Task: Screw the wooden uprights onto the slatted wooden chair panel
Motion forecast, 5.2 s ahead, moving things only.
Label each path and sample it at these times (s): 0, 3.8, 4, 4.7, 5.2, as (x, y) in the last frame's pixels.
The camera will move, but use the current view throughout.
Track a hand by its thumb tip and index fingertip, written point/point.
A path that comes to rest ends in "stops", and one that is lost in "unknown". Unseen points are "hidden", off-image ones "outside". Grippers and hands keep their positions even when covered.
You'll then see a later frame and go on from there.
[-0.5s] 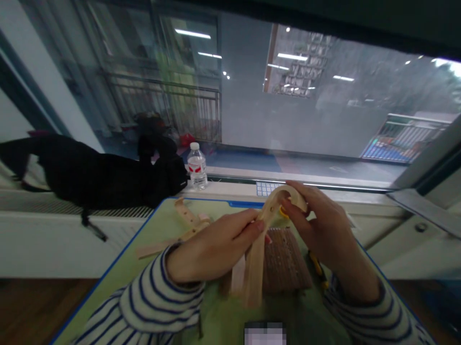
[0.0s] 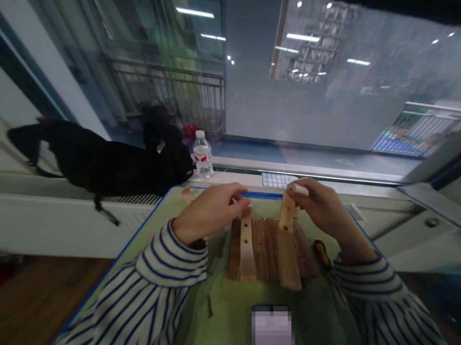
curved wooden upright: (286, 240) (261, 240) stops
left hand: (250, 201)/(250, 196) (275, 273)/(282, 268) (279, 277)/(280, 263) (146, 281)/(156, 251) outside
right hand: (290, 194)/(288, 191) (263, 217)/(260, 203) (264, 219)/(262, 200) (307, 280)/(302, 259) outside

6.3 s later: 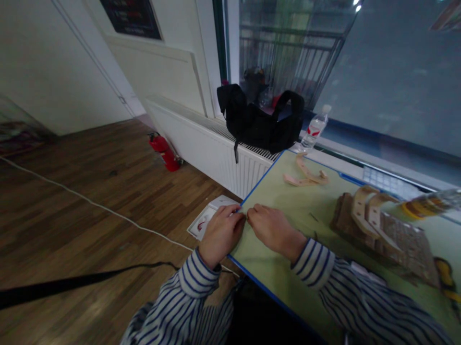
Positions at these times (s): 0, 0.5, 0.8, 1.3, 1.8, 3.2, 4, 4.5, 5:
dark metal screw: (243, 214) (268, 208) (315, 211) hidden hidden (384, 205) (371, 208) hidden hidden
left hand: (243, 220)/(247, 219) (266, 215)/(270, 209) (304, 209)/(304, 199) (384, 188)/(383, 179) (397, 169)/(392, 166) (400, 190)/(395, 194) (400, 192)/(394, 199) stops
right hand: (254, 218)/(252, 221) (274, 214)/(271, 217) (326, 221)/(319, 217) (449, 228)/(432, 205) outside (394, 209)/(387, 202) (380, 211)/(373, 210) stops

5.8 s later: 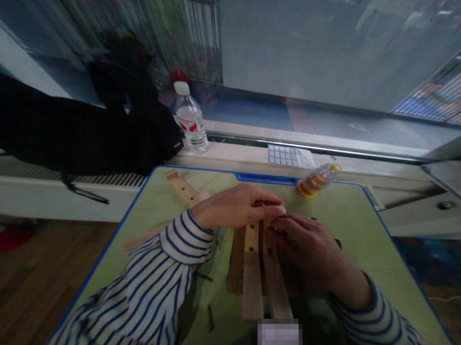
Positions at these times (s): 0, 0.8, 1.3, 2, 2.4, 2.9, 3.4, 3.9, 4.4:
left hand: (284, 213)/(285, 216) (284, 213)/(285, 215) (285, 213)/(285, 216) (285, 212)/(288, 210) (273, 183)/(274, 171) (252, 290)/(272, 261) (257, 271)/(277, 253) (263, 246)/(269, 233) (270, 244)/(272, 229)
right hand: (277, 233)/(270, 230) (277, 233)/(268, 229) (277, 233)/(268, 229) (279, 236)/(272, 227) (315, 237)/(306, 225) (397, 296)/(383, 272) (392, 302)/(381, 281) (377, 295)/(368, 277) (371, 290)/(364, 276)

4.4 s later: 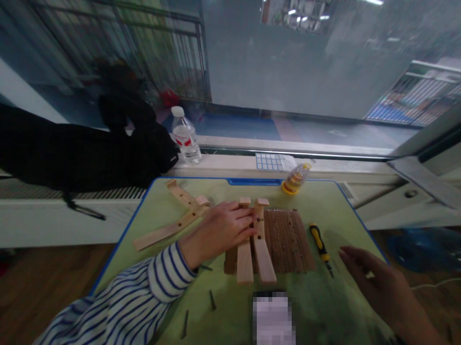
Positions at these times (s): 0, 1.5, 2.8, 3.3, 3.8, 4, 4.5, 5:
yellow and black screwdriver: (321, 247) (321, 247) (321, 247) (321, 247) (316, 240) (321, 244) (286, 199) (279, 203)
right hand: (343, 262)/(340, 254) (320, 239)/(322, 232) (322, 240)/(322, 232) (321, 240)/(320, 232) (313, 240)/(314, 231) (320, 234)/(319, 223) (303, 206)/(311, 182) (292, 211)/(297, 197)

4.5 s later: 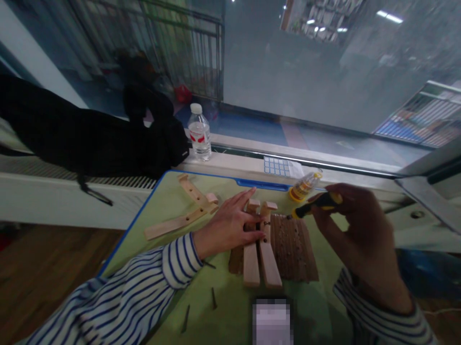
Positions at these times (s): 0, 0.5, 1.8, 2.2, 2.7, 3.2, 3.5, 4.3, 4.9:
yellow and black screwdriver: (311, 206) (299, 213) (292, 213) (291, 213) (284, 207) (286, 204) stops
right hand: (317, 214)/(328, 192) (303, 218)/(310, 205) (296, 220)/(301, 207) (294, 220)/(299, 207) (284, 217)/(284, 196) (284, 213)/(287, 191) (284, 214)/(290, 189) stops

